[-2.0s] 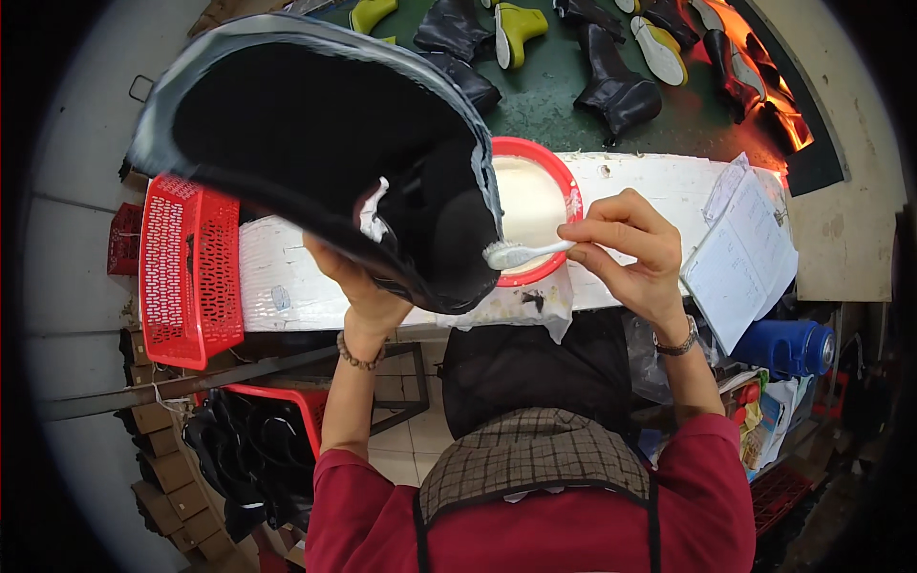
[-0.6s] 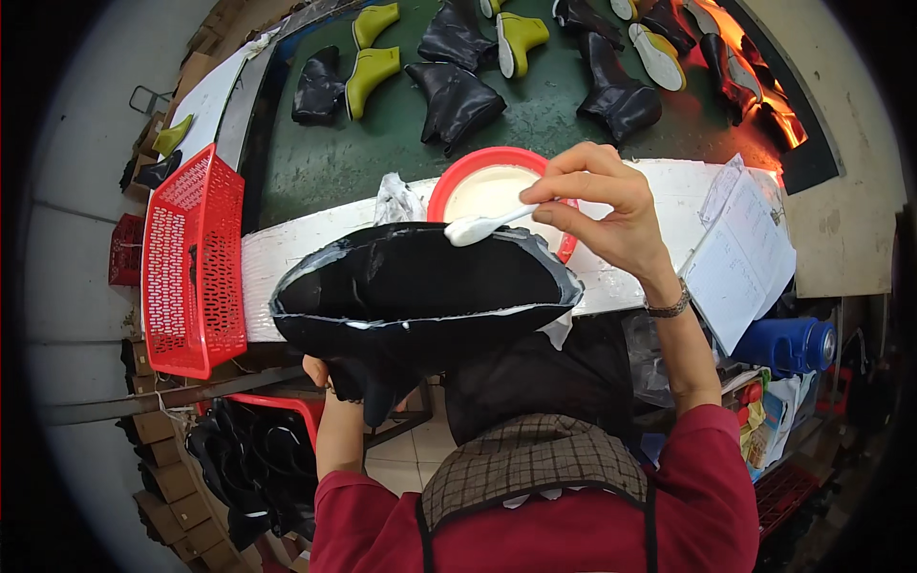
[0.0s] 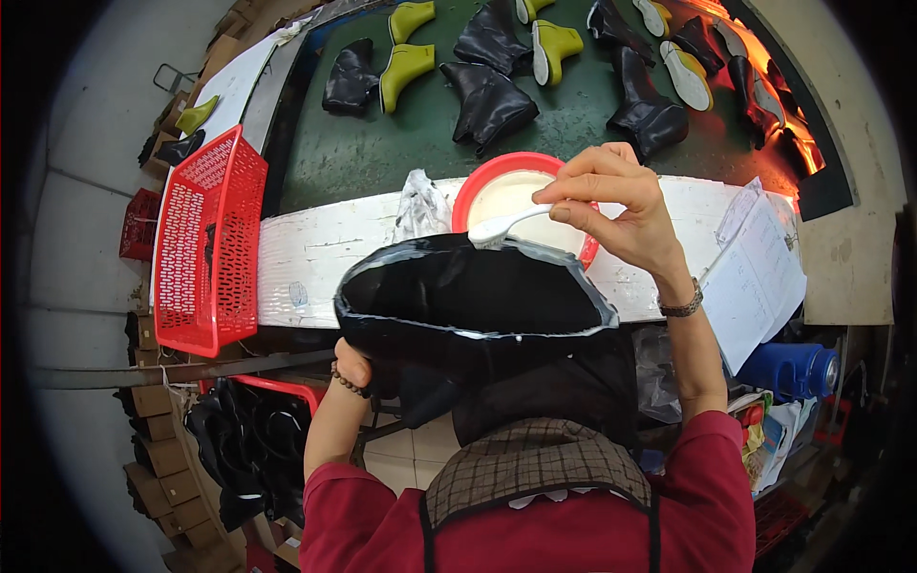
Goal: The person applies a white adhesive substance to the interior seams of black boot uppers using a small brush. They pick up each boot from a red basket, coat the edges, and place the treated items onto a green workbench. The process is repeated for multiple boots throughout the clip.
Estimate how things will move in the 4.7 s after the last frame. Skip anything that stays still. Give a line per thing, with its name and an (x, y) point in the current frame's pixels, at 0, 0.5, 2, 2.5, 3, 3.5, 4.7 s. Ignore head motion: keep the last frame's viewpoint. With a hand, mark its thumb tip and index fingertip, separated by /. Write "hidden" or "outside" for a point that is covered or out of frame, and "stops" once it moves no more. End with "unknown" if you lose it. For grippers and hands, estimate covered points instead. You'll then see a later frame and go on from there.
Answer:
white glue toothbrush: (519, 216) (562, 199) (605, 177) (605, 178) (592, 168) (616, 201) (547, 236)
tall black boot upper: (466, 315) (448, 296) (382, 117) stops
short black boot upper: hidden hidden hidden hidden hidden (370, 235) (482, 318)
left hand: (349, 379)/(415, 323) (380, 370)/(427, 295) (415, 143)/(402, 111) (498, 206)/(489, 173) (358, 202)/(355, 176) (379, 249)/(333, 184) (500, 312)/(501, 290)
right hand: (557, 219)/(547, 199) (578, 199)/(571, 184) (620, 196)/(617, 199) (626, 191)/(619, 202) (626, 187)/(621, 183) (636, 214)/(634, 203) (576, 236)/(572, 218)

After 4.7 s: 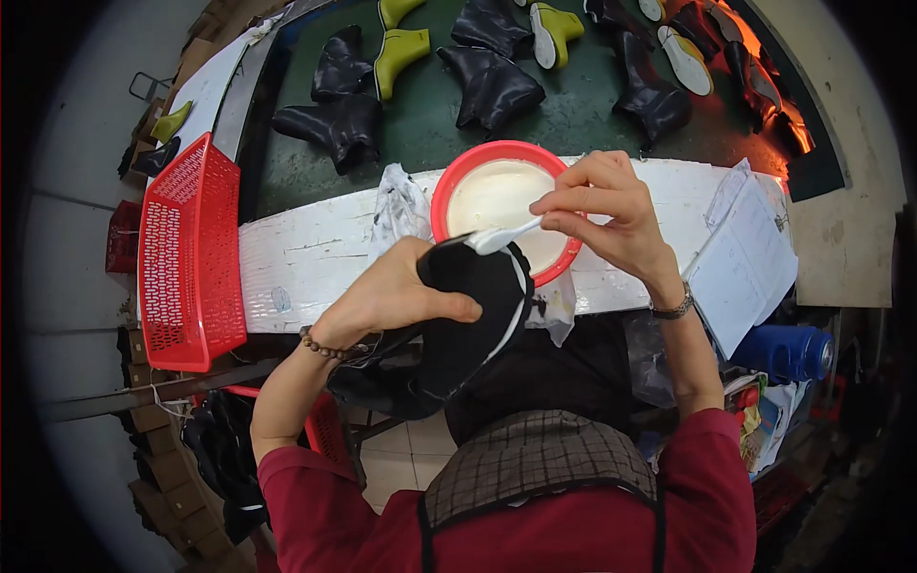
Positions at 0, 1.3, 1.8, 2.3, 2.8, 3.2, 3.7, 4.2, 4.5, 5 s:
white glue toothbrush: (519, 229) (405, 296) (410, 300) (571, 213) (550, 190) (538, 180) (520, 277) (568, 196) (536, 200) (509, 204)
short black boot upper: (456, 318) (392, 201) (371, 187) (387, 200) (454, 221) (442, 214) (420, 174) (403, 263) (409, 264) (470, 292)
left hand: (474, 312)/(475, 288) (334, 148)/(362, 143) (438, 286)/(342, 202) (405, 256)/(351, 206) (444, 285)/(410, 220) (444, 276)/(397, 220) (434, 231)/(389, 193) (356, 328)/(373, 308) (339, 324)/(381, 288) (388, 346)/(408, 315)
right hand: (550, 228)/(544, 210) (409, 311)/(403, 248) (421, 284)/(402, 241) (589, 215)/(590, 190) (581, 202)/(581, 192) (570, 191)/(571, 174) (553, 285)/(549, 265) (591, 205)/(594, 195) (562, 207)/(560, 191) (538, 205)/(529, 191)

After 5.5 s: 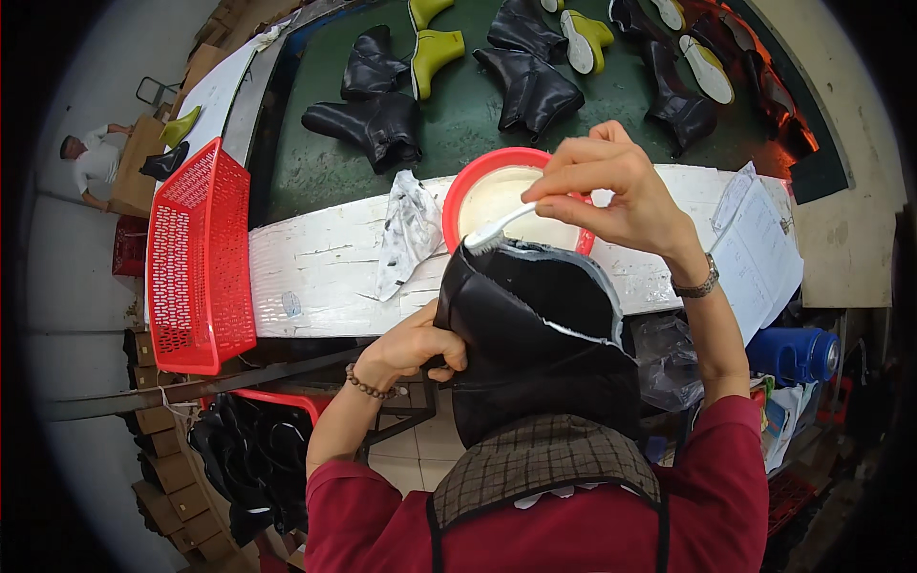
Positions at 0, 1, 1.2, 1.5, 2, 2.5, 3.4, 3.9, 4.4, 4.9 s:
white glue toothbrush: (513, 218) (599, 230) (607, 242) (606, 250) (614, 253) (611, 258) (618, 240) (608, 218) (605, 201) (603, 209)
short black boot upper: (523, 318) (276, 169) (269, 118) (305, 97) (299, 99) (304, 95) (298, 87) (312, 92) stops
left hand: (456, 360)/(486, 321) (283, 194)/(285, 198) (281, 136)/(278, 137) (297, 107)/(293, 114) (394, 90)/(360, 71) (316, 72)/(298, 52) (311, 75)/(282, 64) (348, 226)/(287, 196) (407, 284)/(343, 246) (420, 153)/(361, 148)
right hand: (550, 212)/(540, 197) (627, 210)/(613, 214) (629, 214)/(616, 222) (632, 219)/(621, 231) (629, 218)/(618, 232) (626, 221)/(619, 237) (630, 229)/(624, 231) (634, 208)/(624, 222) (633, 189)/(617, 196) (634, 191)/(624, 177)

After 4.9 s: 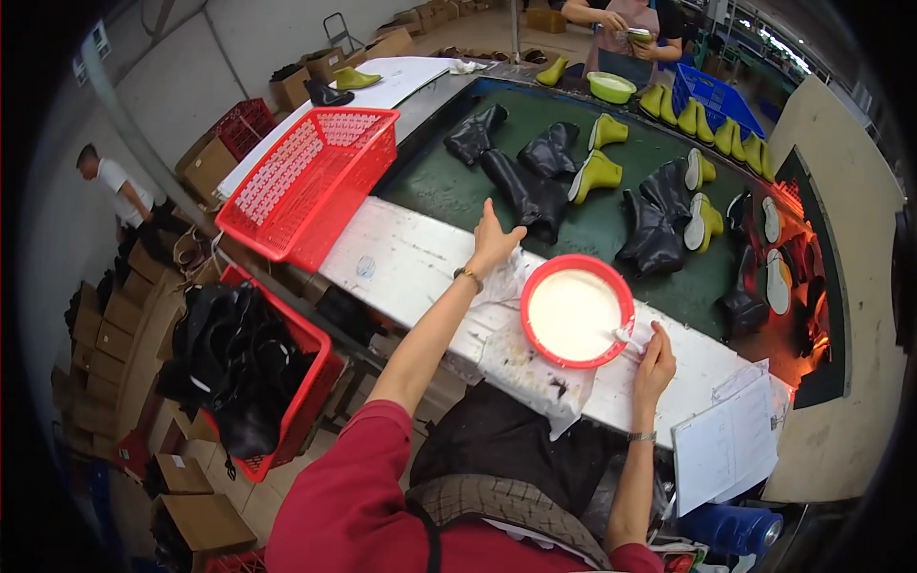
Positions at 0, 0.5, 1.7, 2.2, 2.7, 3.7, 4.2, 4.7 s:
white glue toothbrush: (628, 340) (613, 366) (614, 376) (618, 384) (615, 377) (624, 338) (637, 336) (619, 346)
short black boot upper: (550, 150) (558, 142) (572, 145) stops
left hand: (522, 230)/(484, 199) (551, 159)/(521, 139) (504, 127)/(504, 110) (500, 129)/(499, 117) (520, 107)/(513, 86) (436, 318)/(425, 293) (417, 293)/(424, 313) (183, 339)/(178, 346)
right hand: (657, 335)/(655, 323) (643, 353)/(640, 340) (650, 360)/(644, 353) (650, 359)/(639, 364) (649, 357)/(637, 358) (653, 337)/(641, 336) (657, 333)/(647, 332) (643, 337)/(631, 337)

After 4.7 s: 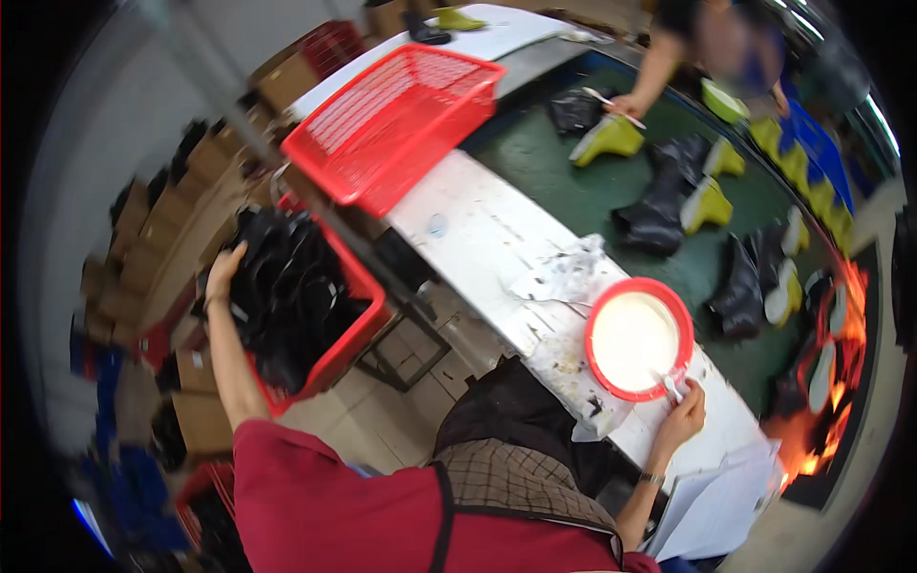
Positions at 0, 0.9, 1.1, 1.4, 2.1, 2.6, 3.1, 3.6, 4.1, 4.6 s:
white glue toothbrush: (672, 387) (712, 397) (686, 383) (663, 382) (675, 355) (693, 350) (667, 374) (663, 387) (693, 322) (587, 334)
tall black boot upper: hidden (554, 242) (559, 246) (564, 247) (573, 395) (585, 365) (562, 390) (589, 345) (593, 309) (615, 242)
left hand: (244, 248)/(237, 252) (484, 250)/(508, 254) (541, 224)/(538, 189) (575, 227)/(556, 183) (597, 433)/(603, 435) (600, 378)/(611, 356) (578, 387)/(589, 380) (599, 345)/(609, 329) (593, 314)/(608, 283) (581, 327)/(590, 234)
right hand: (697, 388)/(686, 382) (714, 422)/(711, 414) (696, 404)/(697, 397) (675, 397)/(681, 394) (640, 383)/(654, 359) (681, 368)/(694, 364) (681, 390)/(690, 379) (674, 398)/(683, 389) (669, 341)/(686, 322) (596, 339)/(606, 305)

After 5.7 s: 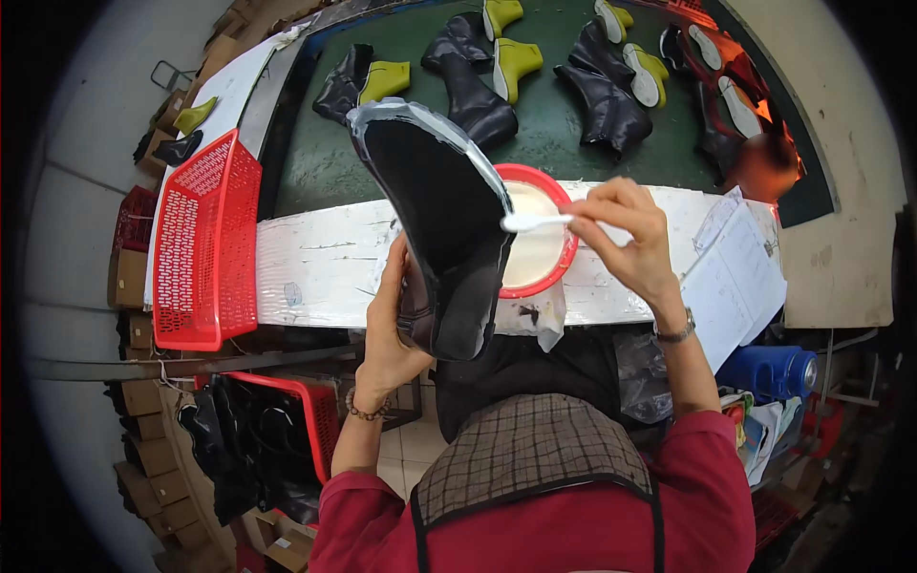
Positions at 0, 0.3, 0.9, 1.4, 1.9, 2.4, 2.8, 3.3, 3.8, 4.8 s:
white glue toothbrush: (545, 221) (537, 178) (516, 270) (538, 217) (515, 209) (521, 223) (488, 200) (496, 218) (581, 158) (618, 172)
tall black boot upper: (441, 229) (449, 218) (341, 177) (377, 167) (433, 299) (423, 304) (448, 310) (465, 321) (381, 259) (305, 170)
left hand: (459, 331)/(408, 242) (462, 308)/(404, 227) (445, 251)/(378, 219) (401, 249)/(367, 201) (341, 376)/(379, 301) (347, 382)/(359, 312) (362, 386)/(393, 327) (387, 378)/(435, 326) (354, 311)/(378, 269) (326, 222)/(285, 199)
right hand: (572, 220)/(570, 203) (566, 188)/(565, 167) (547, 277)/(547, 254) (568, 231)/(565, 215) (546, 210)/(542, 193) (549, 224)/(545, 214) (526, 203)/(514, 186) (533, 206)/(523, 195) (595, 173)/(588, 170) (622, 190)/(620, 184)

